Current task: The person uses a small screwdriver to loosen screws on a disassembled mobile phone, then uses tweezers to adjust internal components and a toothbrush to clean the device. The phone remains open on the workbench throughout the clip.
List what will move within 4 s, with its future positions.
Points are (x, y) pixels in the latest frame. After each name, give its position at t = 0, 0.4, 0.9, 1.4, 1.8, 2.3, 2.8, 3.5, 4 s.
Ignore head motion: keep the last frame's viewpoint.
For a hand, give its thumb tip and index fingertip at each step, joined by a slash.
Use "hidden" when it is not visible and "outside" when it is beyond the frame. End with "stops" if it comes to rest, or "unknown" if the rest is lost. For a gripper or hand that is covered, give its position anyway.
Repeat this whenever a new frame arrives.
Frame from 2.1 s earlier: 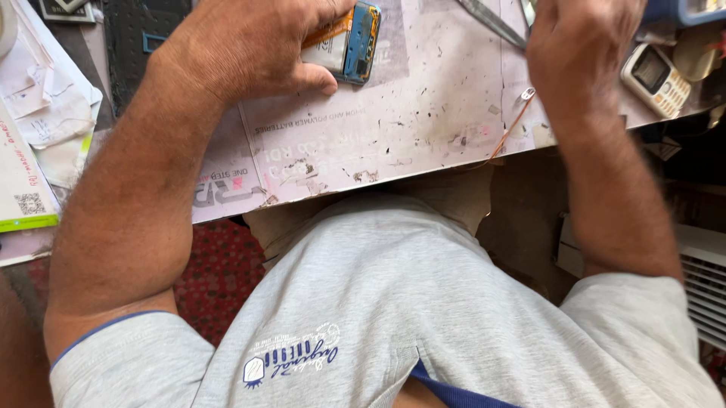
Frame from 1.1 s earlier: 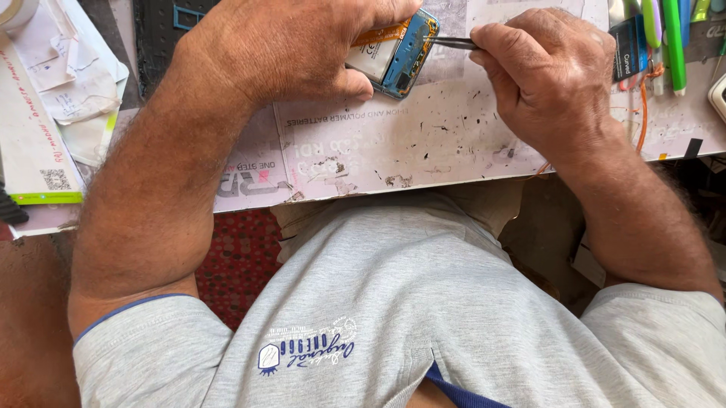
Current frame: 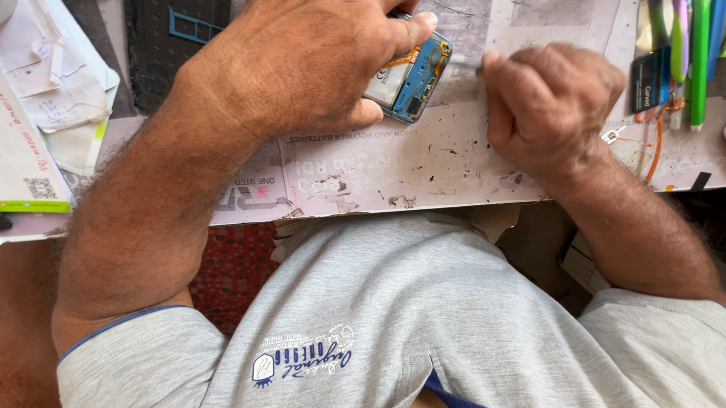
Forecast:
metal tweezers: (474, 65) (479, 63) (481, 52) (468, 69) (473, 71) (477, 70) (480, 66) (478, 86) (488, 67)
left hand: (374, 109)/(426, 16) (376, 108)/(429, 17) (379, 110)/(429, 14) (382, 110)/(431, 20) (385, 110)/(434, 12) (386, 112)/(434, 13) (384, 111)/(434, 12) (384, 107)/(442, 14) (383, 108)/(439, 15)
right hand: (484, 63)/(490, 71) (488, 56)/(493, 70) (489, 59)/(493, 64) (492, 60)/(491, 68) (488, 59)/(492, 72) (499, 61)/(498, 77) (496, 67)/(500, 79) (499, 77)/(503, 86) (505, 78)/(503, 83)

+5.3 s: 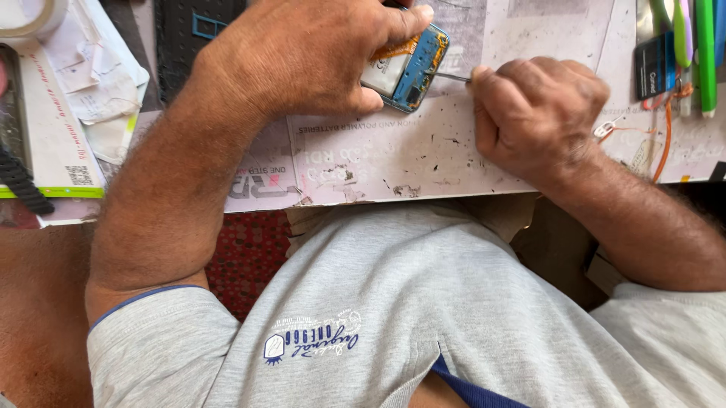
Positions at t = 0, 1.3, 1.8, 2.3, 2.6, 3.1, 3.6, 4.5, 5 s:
opened blue smartphone: (390, 61) (388, 56) (386, 59) (388, 59) (387, 60) (379, 58) (387, 46) (380, 39) (383, 38)
metal tweezers: (463, 78) (474, 51) (460, 73) (463, 62) (468, 60) (553, 33) stops
green and purple toothbrush: (682, 23) (682, 23) (682, 23) (682, 23) (682, 23) hidden hidden (634, 50) (634, 50)
left hand: (376, 97)/(421, 7) (377, 97)/(425, 3) (381, 102)/(417, 4) (374, 97)/(419, 4) (376, 96)/(417, 3) (368, 95)/(409, 11) (370, 84)/(411, 0) (363, 79)/(382, 18) (366, 84)/(383, 9)
right hand: (485, 60)/(486, 71) (486, 61)/(488, 73) (486, 57)/(490, 81) (476, 57)/(482, 70) (490, 50)/(495, 61) outside unknown

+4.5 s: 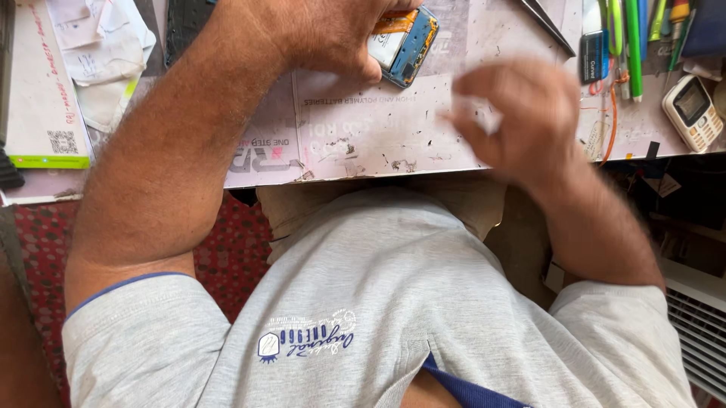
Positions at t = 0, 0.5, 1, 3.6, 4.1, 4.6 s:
opened blue smartphone: (389, 40) (391, 40) (393, 42) hidden (402, 47) (399, 53)
metal tweezers: (544, 20) (544, 20) (544, 20) (544, 20) (506, 43) (474, 62)
right hand: (424, 126)/(442, 89) (429, 64)/(446, 41) (439, 73)/(439, 47) (390, 204)/(368, 180) (526, 43)/(532, 41) (480, 79)/(486, 79)

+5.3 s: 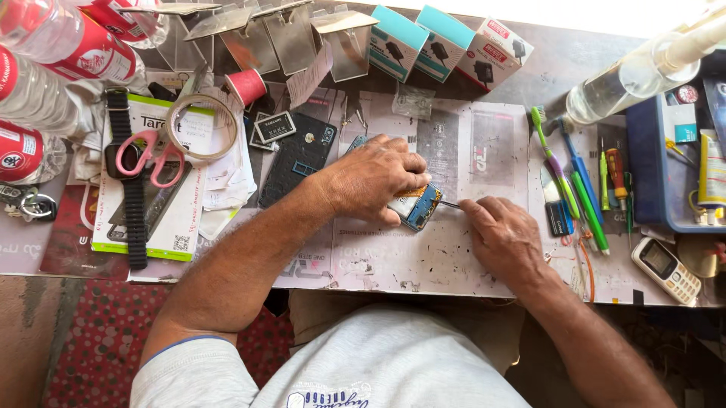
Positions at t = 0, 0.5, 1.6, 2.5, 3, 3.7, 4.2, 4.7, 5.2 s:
opened blue smartphone: (403, 195) (403, 121) (382, 74) (381, 72) (383, 72) (383, 73) (388, 69) (389, 64) hidden
metal tweezers: (456, 205) (458, 135) (451, 83) (455, 67) (445, 83) (439, 100) (435, 105) (427, 118) (439, 92)
left hand: (392, 226)/(426, 181) (390, 150)/(429, 96) (369, 115)/(414, 26) (369, 115)/(414, 25) (368, 112)/(412, 28) (370, 109)/(411, 30) (376, 110)/(397, 45) (374, 102)/(382, 44) unknown
right hand: (470, 220)/(467, 207) (470, 142)/(471, 147) (466, 74)/(475, 93) (468, 71)/(478, 86) (464, 67)/(472, 88) (447, 93)/(459, 103) (447, 100)/(456, 104) (451, 104)/(458, 112) (451, 95)/(460, 106)

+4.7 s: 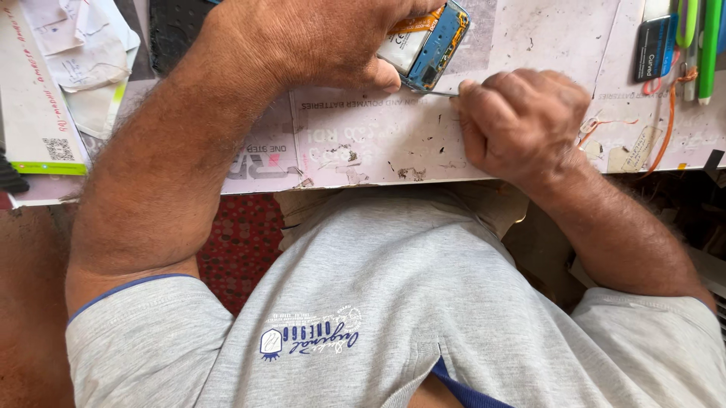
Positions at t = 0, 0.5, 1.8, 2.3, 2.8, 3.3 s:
metal tweezers: (449, 94) (463, 64) (471, 64) (462, 82) (480, 57) (471, 67)
right hand: (474, 81)/(481, 90) (475, 71)/(484, 83) (480, 67)/(493, 100) (482, 67)/(496, 104) (490, 68)/(501, 104) (485, 71)/(492, 84)

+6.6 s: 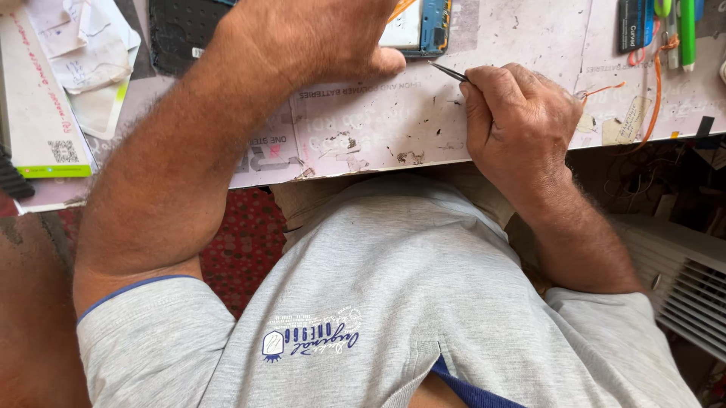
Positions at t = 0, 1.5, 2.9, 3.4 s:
metal tweezers: (456, 75) (449, 55) (455, 49) (451, 49)
right hand: (473, 87)/(480, 89) (462, 53)/(470, 70) (466, 49)/(476, 66) (465, 46)/(476, 64)

